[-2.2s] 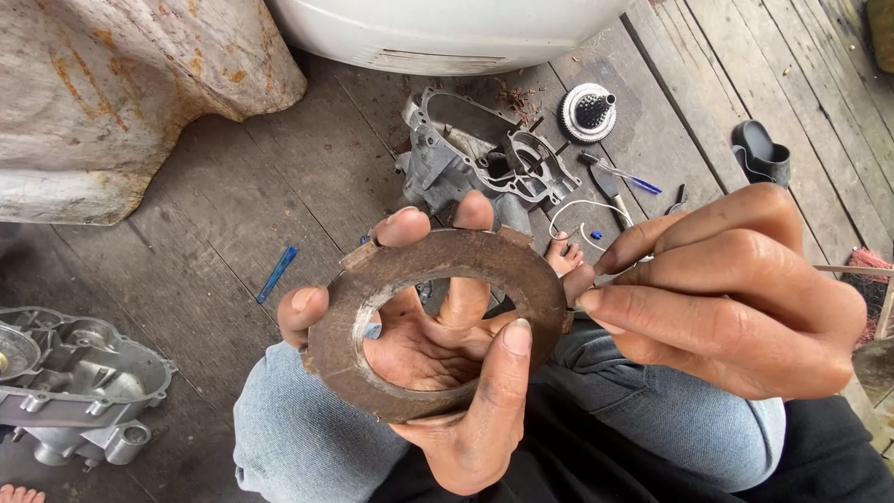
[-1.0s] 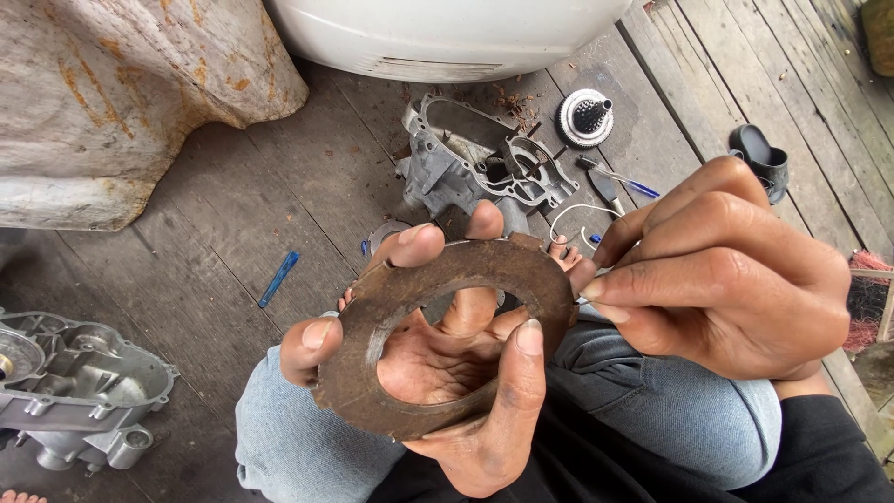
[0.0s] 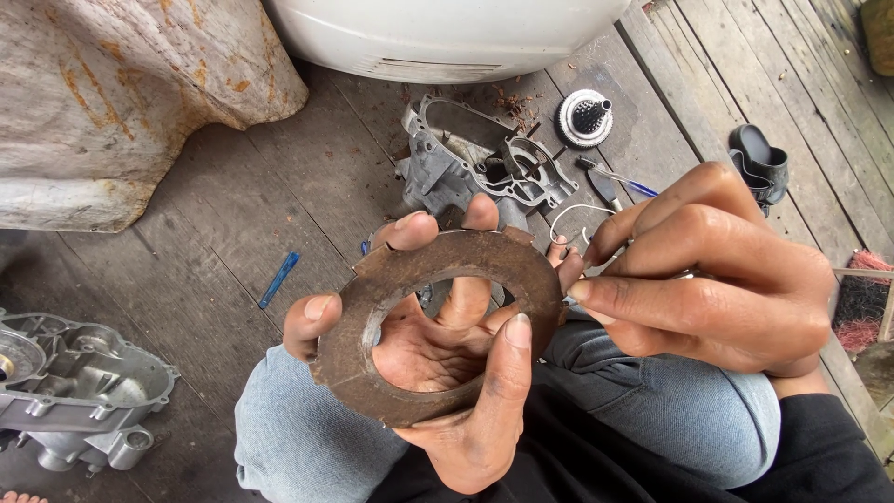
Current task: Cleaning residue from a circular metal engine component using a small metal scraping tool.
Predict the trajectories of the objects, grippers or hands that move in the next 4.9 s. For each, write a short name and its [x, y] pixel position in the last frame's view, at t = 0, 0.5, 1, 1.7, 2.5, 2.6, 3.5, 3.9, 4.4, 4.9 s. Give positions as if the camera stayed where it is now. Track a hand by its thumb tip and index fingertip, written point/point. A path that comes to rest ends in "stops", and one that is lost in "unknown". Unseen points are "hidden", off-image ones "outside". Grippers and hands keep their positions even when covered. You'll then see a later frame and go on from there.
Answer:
rusty ring-shaped clutch plate: [439, 328] [425, 328] [434, 322] [425, 329] [421, 331] [417, 327] [319, 341] [305, 369] [293, 371] [342, 385]
thin metal scraper blade: [609, 263] [611, 258] [608, 260] [596, 262] [590, 264] [589, 266] [635, 257] [597, 228] [546, 261] [560, 256]
left hand: [505, 326]/[348, 306] [497, 333]/[321, 311] [511, 333]/[330, 292] [497, 329]/[317, 306] [493, 326]/[311, 310] [491, 325]/[304, 307] [397, 343]/[192, 343] [312, 398]/[170, 351] [277, 418]/[154, 391] [349, 420]/[224, 391]
right hand: [576, 317]/[583, 307] [576, 319]/[576, 298] [572, 324]/[577, 310] [559, 292]/[572, 302] [558, 291]/[577, 306] [561, 323]/[564, 312] [622, 232]/[685, 234] [600, 226]/[605, 218] [528, 317]/[517, 261] [544, 283]/[540, 288]

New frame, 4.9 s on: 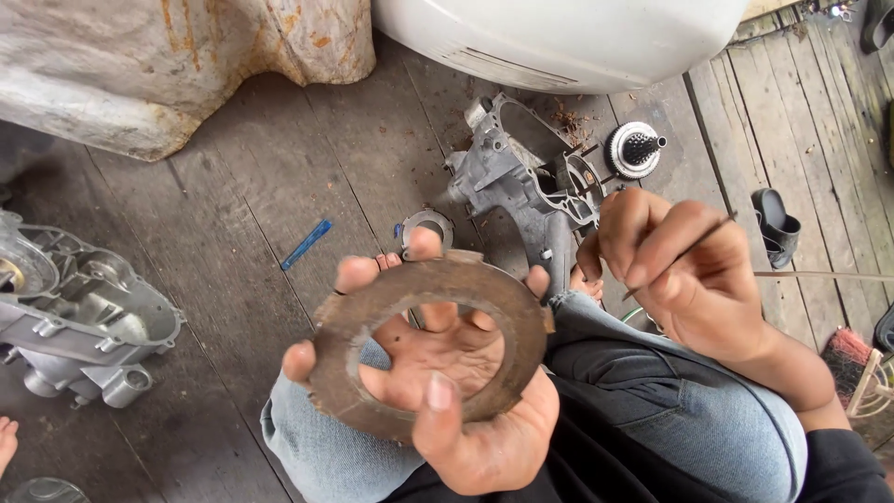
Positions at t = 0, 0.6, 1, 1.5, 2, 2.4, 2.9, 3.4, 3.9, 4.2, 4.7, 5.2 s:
rusty ring-shaped clutch plate: [429, 349] [655, 253] [646, 250] [626, 240] [594, 244] [587, 251] [557, 283] [568, 290] [580, 278] [587, 277] [579, 271] [566, 276]
thin metal scraper blade: [680, 256] [804, 273] [803, 291] [778, 304] [746, 307] [738, 313] [758, 321] [790, 278] [771, 263] [740, 286] [772, 283] [796, 293]
left hand: [440, 384]/[304, 337] [700, 329]/[610, 185] [719, 307]/[675, 223] [695, 308]/[702, 239] [681, 297]/[672, 239] [681, 307]/[663, 251] [664, 304]/[640, 267] [678, 316]/[651, 269] [681, 307]/[666, 269] [700, 308]/[671, 268] [689, 306]/[666, 271] [669, 306]/[644, 268]
right hand: [662, 280]/[646, 285] [797, 287]/[840, 256] [788, 294]/[818, 295] [764, 313]/[816, 312] [730, 325]/[770, 326] [714, 336]/[767, 320] [711, 316]/[728, 312] [705, 313]/outside [726, 278]/[888, 156] [718, 281]/outside [710, 293]/[744, 263] [713, 289]/[736, 278]

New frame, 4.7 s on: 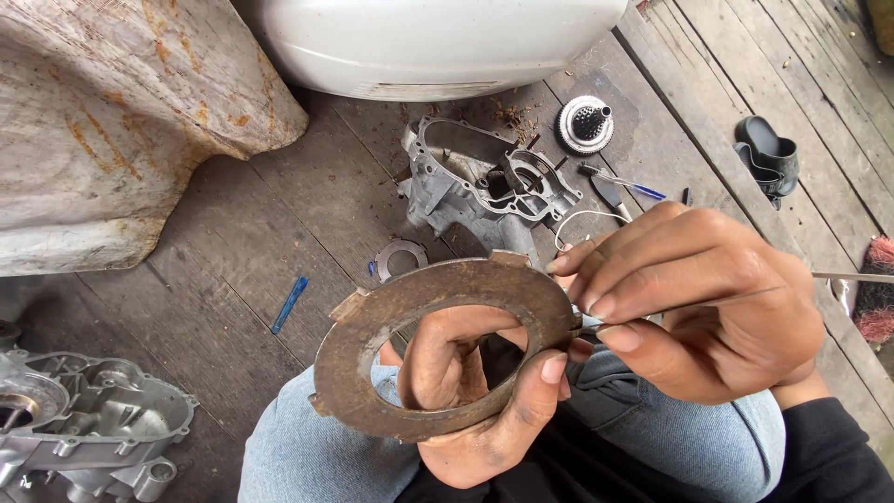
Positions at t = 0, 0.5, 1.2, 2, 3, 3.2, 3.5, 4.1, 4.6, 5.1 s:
rusty ring-shaped clutch plate: [444, 348] [437, 353] [443, 362] [445, 370] [447, 358] [446, 363] [446, 355] [460, 356] [448, 352] [452, 351]
thin metal scraper blade: [654, 314] [674, 325] [674, 349] [669, 357] [670, 353] [673, 350] [678, 351] [679, 355] [680, 355] [684, 348]
left hand: [561, 361]/[527, 334] [547, 361]/[510, 331] [549, 375]/[515, 332] [554, 383]/[520, 344] [549, 371]/[524, 344] [552, 376]/[521, 347] [551, 369]/[526, 333] [564, 377]/[540, 342] [546, 370]/[527, 329] [552, 370]/[525, 329]
right hand: [599, 331]/[623, 298] [597, 330]/[617, 315] [588, 358]/[604, 344] [587, 374]/[605, 353] [591, 362]/[610, 344] [593, 363]/[612, 345] [590, 360]/[608, 344] [603, 370]/[622, 353] [592, 363]/[614, 345] [596, 350]/[623, 338]

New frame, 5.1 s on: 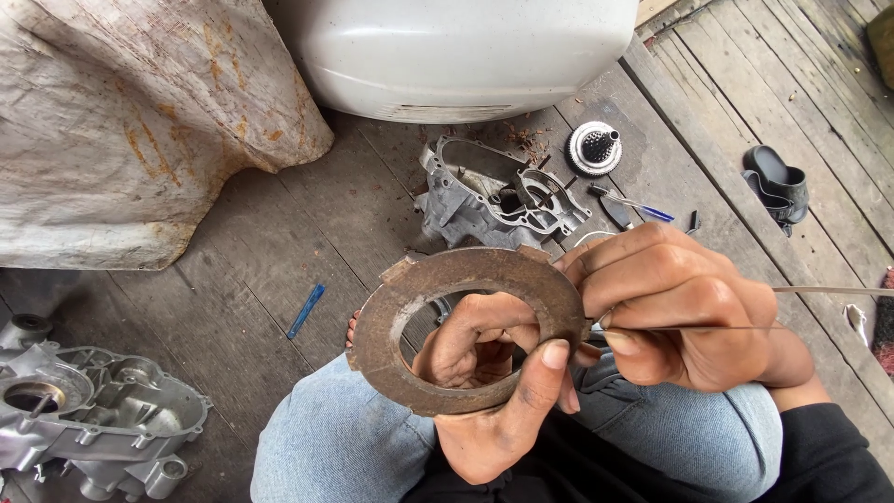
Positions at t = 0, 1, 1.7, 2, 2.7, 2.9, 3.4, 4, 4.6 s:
thin metal scraper blade: [679, 328] [681, 338] [684, 335] [666, 333] [667, 343] [678, 341] [670, 337] [670, 335] [704, 320]
right hand: [598, 332]/[624, 321] [600, 335]/[622, 328] [602, 342]/[622, 331] [588, 335]/[611, 325] [585, 346]/[606, 334] [595, 343]/[618, 330] [596, 338]/[617, 330] [592, 330]/[614, 324] [632, 345]/[631, 338]

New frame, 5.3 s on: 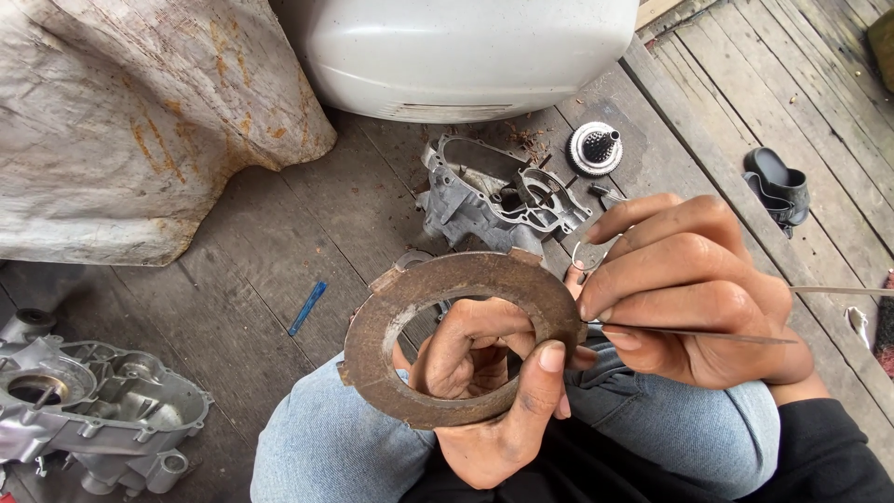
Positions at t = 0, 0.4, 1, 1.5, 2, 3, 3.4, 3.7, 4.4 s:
thin metal scraper blade: [690, 333] [674, 310] [673, 309] [672, 308] [673, 314] [667, 329] [680, 323] [672, 335] [678, 321]
right hand: [605, 336]/[612, 323] [594, 322]/[609, 314] [592, 321]/[613, 315] [596, 323]/[616, 309] [594, 332]/[613, 313] [589, 332]/[603, 324] [597, 328]/[621, 317] [590, 337]/[606, 326] [596, 332]/[614, 324]

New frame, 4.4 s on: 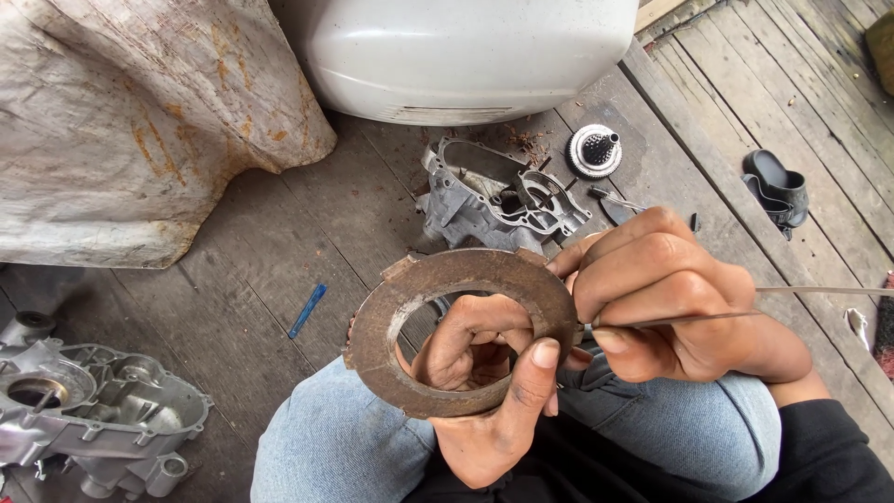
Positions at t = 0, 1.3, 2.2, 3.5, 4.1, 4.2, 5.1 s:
rusty ring-shaped clutch plate: [462, 333] [476, 314] [526, 293] [464, 305] [444, 317] stops
thin metal scraper blade: [673, 320] [676, 315] [720, 204] [679, 273] [651, 304] [645, 307] [658, 326]
left hand: [543, 346]/[531, 320] [559, 329]/[541, 313] [549, 358]/[595, 289] [567, 350]/[516, 281] [521, 326]/[504, 311] [517, 328]/[498, 313] [517, 334]/[509, 330]
right hand: [593, 332]/[610, 324] [593, 328]/[604, 317] [659, 245]/[659, 241] [599, 298]/[612, 283] [571, 317]/[581, 302] [566, 320]/[576, 309] [585, 325]/[596, 321]

